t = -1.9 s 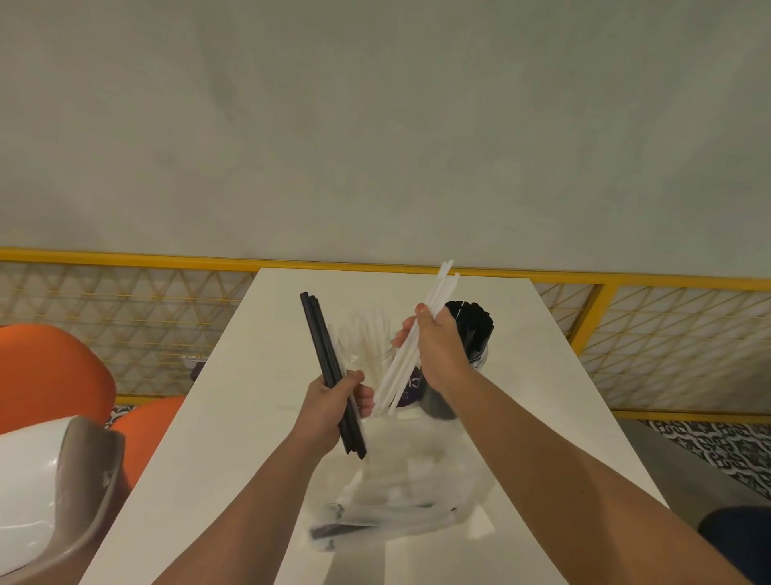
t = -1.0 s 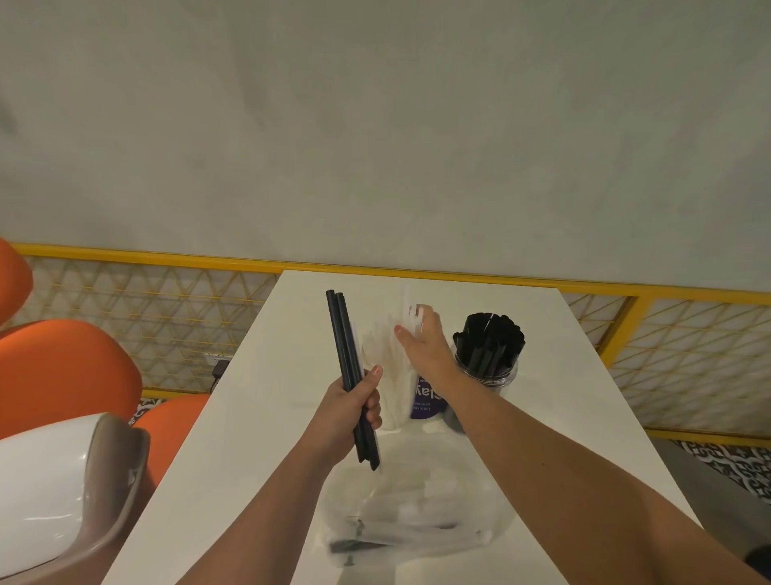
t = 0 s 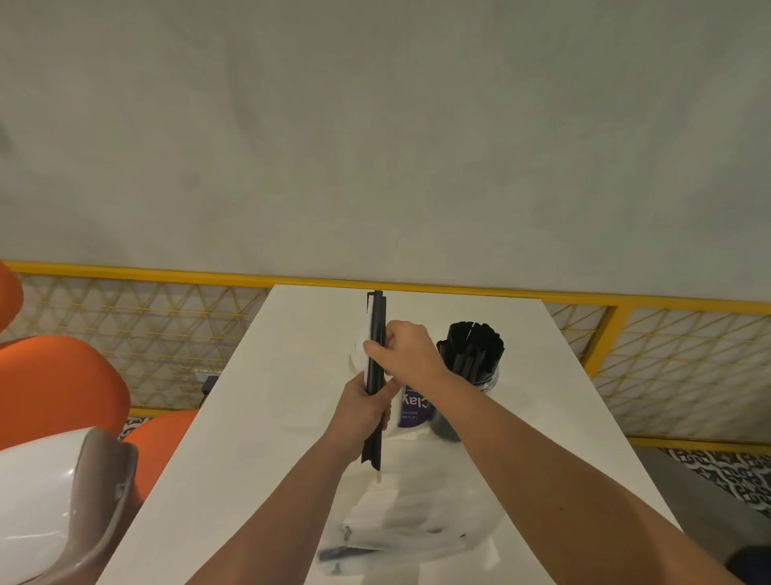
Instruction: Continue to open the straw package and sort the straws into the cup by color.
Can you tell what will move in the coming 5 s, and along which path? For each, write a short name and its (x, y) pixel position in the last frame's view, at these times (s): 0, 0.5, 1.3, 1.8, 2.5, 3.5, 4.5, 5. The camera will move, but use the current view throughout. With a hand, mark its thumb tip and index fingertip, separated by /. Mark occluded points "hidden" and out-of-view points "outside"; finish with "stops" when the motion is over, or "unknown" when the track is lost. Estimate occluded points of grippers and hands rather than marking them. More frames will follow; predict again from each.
bunch of black straws: (375, 379) (405, 374) (497, 309) (475, 347) hidden hidden hidden hidden
single black straw: hidden (388, 353) (393, 375) (389, 375) (403, 376) (499, 283) hidden hidden
a few white straws: hidden (379, 352) (400, 384) (397, 383) (397, 382) (389, 377) (396, 332) (409, 307)
left hand: (400, 377)/(393, 389) (397, 352)/(422, 371) (407, 359)/(404, 387) (403, 360)/(401, 386) (419, 365)/(410, 388) (406, 368)/(401, 389) (418, 360)/(413, 343) (389, 369)/(348, 330)
right hand: (364, 339)/(381, 351) (404, 333)/(398, 341) (497, 280)/(492, 278) (460, 338)/(461, 328) (433, 295)/(429, 294) (523, 236)/(525, 211) (390, 302)/(381, 305) (406, 283)/(394, 287)

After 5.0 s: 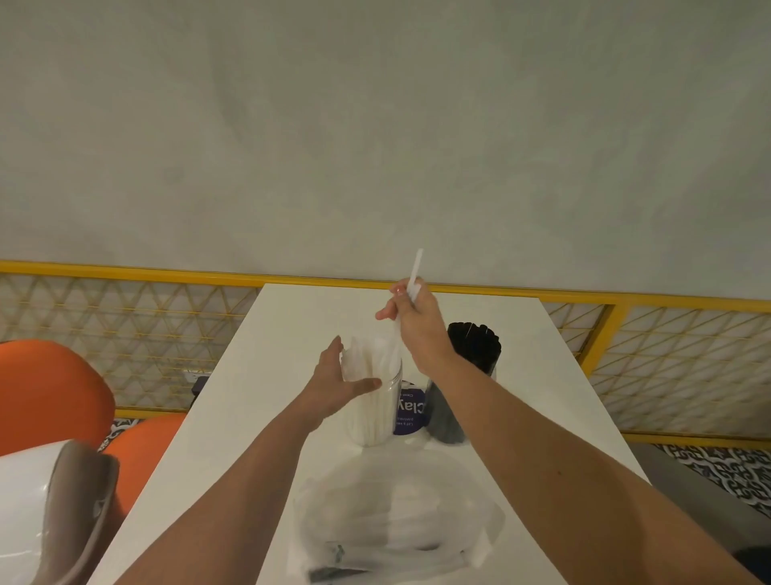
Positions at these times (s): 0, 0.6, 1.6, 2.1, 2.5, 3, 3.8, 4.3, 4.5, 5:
single black straw: (367, 564) (367, 564) (367, 564) (367, 564) (367, 564) (367, 564) (396, 533) (367, 491) (358, 465) (350, 426)
bunch of white straws: hidden hidden hidden hidden hidden hidden (401, 507) (374, 481) (373, 453) (375, 401)
left hand: (383, 378)/(340, 335) (374, 370)/(360, 326) (476, 389)/(424, 325) (460, 360)/(442, 312) (445, 362)/(445, 320) (402, 514)/(395, 487) (362, 521)/(370, 501) (362, 506)/(366, 502) (366, 488)/(364, 486) (385, 417)/(394, 416)
right hand: (401, 288)/(388, 292) (366, 370)/(383, 325) (468, 352)/(509, 310) (463, 354)/(472, 326) (470, 329)/(479, 304) (414, 509)/(409, 487) (434, 555)/(429, 468) (430, 522)/(432, 494) (433, 513)/(432, 500) (397, 445)/(395, 418)

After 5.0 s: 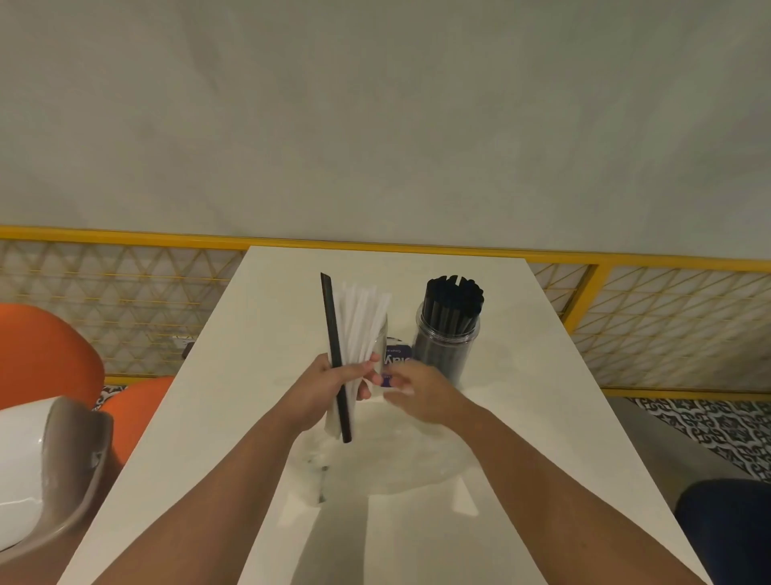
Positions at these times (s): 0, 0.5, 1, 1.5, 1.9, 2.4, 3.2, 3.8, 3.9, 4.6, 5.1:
single black straw: (336, 358) (342, 356) (300, 345) (298, 335) (303, 335) (336, 332) (449, 267) (459, 282) (455, 295) hidden hidden
bunch of white straws: (363, 350) (376, 344) (393, 311) (387, 259) (370, 299) hidden hidden hidden hidden hidden hidden
small bunch of white straws: hidden (351, 340) (309, 341) (307, 331) (312, 330) (344, 329) (393, 345) (380, 342) (378, 341) (382, 294) (405, 269)
left hand: (373, 365)/(381, 363) (375, 345)/(394, 359) (327, 338)/(343, 342) (327, 327)/(340, 330) (331, 328)/(346, 330) (364, 328)/(375, 337) (425, 327)/(409, 357) (404, 323)/(389, 354) (403, 322)/(386, 353) (404, 317)/(397, 316) (344, 319)/(326, 276)
right hand: (384, 392)/(383, 368) (364, 319)/(358, 328) (396, 270)/(393, 270) (389, 227)/(385, 230) (355, 290)/(365, 281) (352, 252)/(348, 246) (489, 198)/(482, 205) (463, 237)/(462, 223) (458, 255)/(454, 250) (374, 261)/(363, 266) (411, 230)/(406, 231)

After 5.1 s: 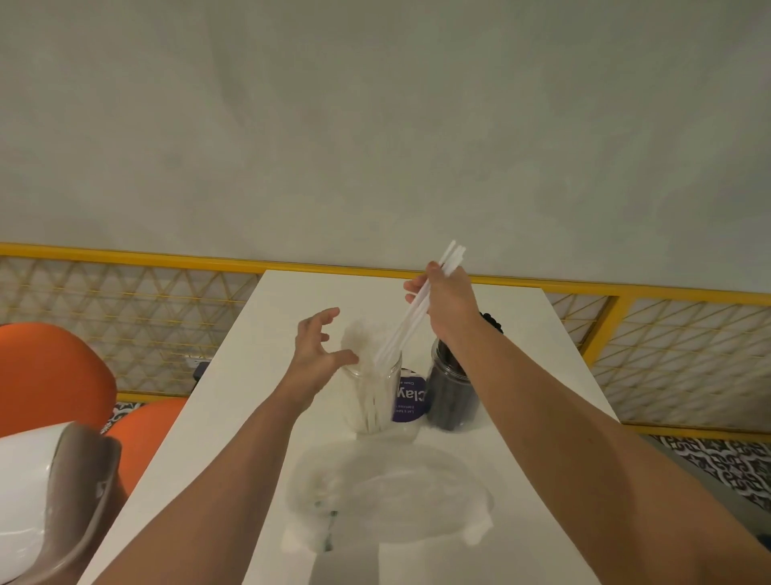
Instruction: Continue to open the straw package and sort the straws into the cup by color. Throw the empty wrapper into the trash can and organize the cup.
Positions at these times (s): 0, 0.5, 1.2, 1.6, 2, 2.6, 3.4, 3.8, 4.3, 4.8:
clear plastic straw wrapper: (390, 495) (390, 495) (390, 495) (390, 495) (390, 495) (390, 495) (399, 502) (319, 452) (179, 446) (37, 514)
small bunch of white straws: (422, 304) (399, 313) hidden hidden hidden hidden hidden hidden hidden hidden
white trash can swing lid: (27, 495) (27, 495) (27, 495) (27, 495) (27, 495) (27, 495) (27, 495) (27, 495) (27, 495) outside
left hand: (359, 354)/(342, 309) (385, 365)/(356, 329) (371, 360)/(359, 324) (367, 351)/(364, 325) (395, 329)/(390, 286) (448, 352)/(441, 310) (398, 522)/(378, 456) (312, 446)/(324, 440) (172, 457)/(162, 420) outside
right hand: (429, 266)/(423, 266) (414, 278)/(408, 280) (360, 346)/(384, 311) (365, 360)/(376, 316) (414, 314)/(429, 274) (485, 311)/(497, 293) (429, 477)/(411, 456) (304, 496)/(311, 449) (166, 458)/(148, 445) (127, 466)/(131, 466)

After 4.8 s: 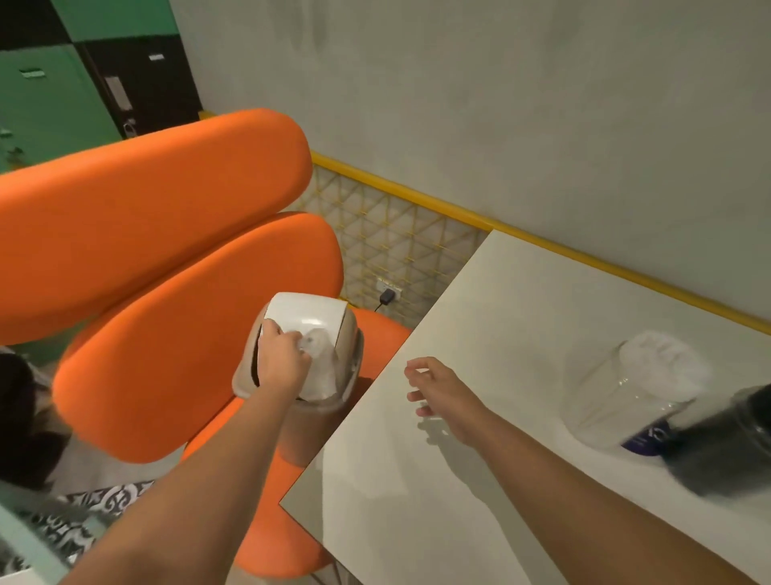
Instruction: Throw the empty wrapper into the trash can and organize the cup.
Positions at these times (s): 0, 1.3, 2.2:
clear cup of white straws: (636, 392) (636, 392) (652, 297)
white trash can swing lid: (301, 338) (326, 341) hidden
left hand: (296, 353)/(295, 344) (611, 403)/(588, 328) (658, 318)/(637, 269)
right hand: (408, 366)/(403, 365) (631, 370)/(744, 330) (671, 258)/(660, 274)

